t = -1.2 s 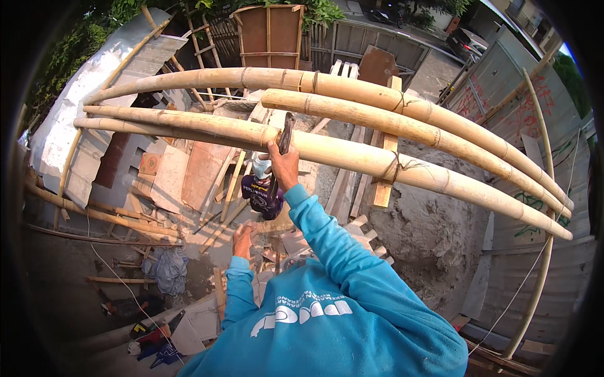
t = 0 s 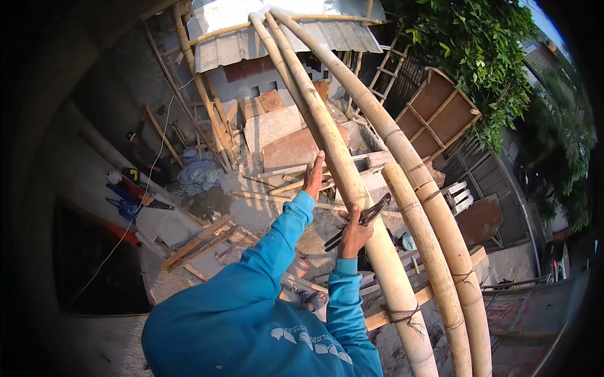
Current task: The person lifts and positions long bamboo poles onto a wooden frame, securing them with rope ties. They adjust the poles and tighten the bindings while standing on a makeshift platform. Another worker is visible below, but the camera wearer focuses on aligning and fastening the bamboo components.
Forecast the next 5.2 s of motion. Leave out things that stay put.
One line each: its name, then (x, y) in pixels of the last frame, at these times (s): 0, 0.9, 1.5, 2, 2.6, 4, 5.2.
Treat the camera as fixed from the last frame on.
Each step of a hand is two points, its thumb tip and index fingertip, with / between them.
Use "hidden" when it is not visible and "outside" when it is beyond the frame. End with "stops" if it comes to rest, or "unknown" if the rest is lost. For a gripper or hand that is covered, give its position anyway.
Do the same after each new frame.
short loose bamboo pole: (304, 108) (281, 98) (231, 116) (236, 134) (250, 174) (249, 256) (313, 321)
dark metal pliers: (361, 220) (343, 215) (287, 234) (305, 262) (292, 324) outside outside
left hand: (321, 152)/(323, 159) (324, 126)/(333, 132) (242, 154)/(270, 151) (265, 183)/(302, 185) (272, 140)/(281, 147) (267, 266)/(270, 270) (324, 320)/(316, 323)
right hand: (356, 206)/(357, 207) (330, 204)/(336, 201) (266, 231)/(290, 218) (284, 250)/(310, 248) (279, 316)/(304, 313) outside outside

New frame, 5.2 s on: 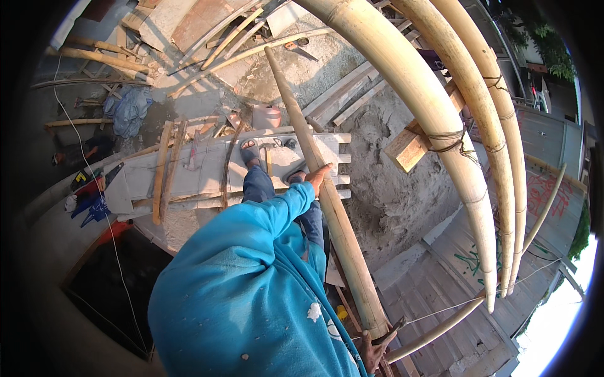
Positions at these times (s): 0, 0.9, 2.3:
short loose bamboo pole: (321, 179) (337, 151) (362, 162)
dark metal pliers: (385, 336) (352, 221) (386, 220)
left hand: (329, 166)/(321, 172) (329, 140)/(314, 140) (199, 173)/(200, 173)
right hand: (363, 332)/(393, 325) (337, 217)/(355, 222) (373, 220)/(386, 224)

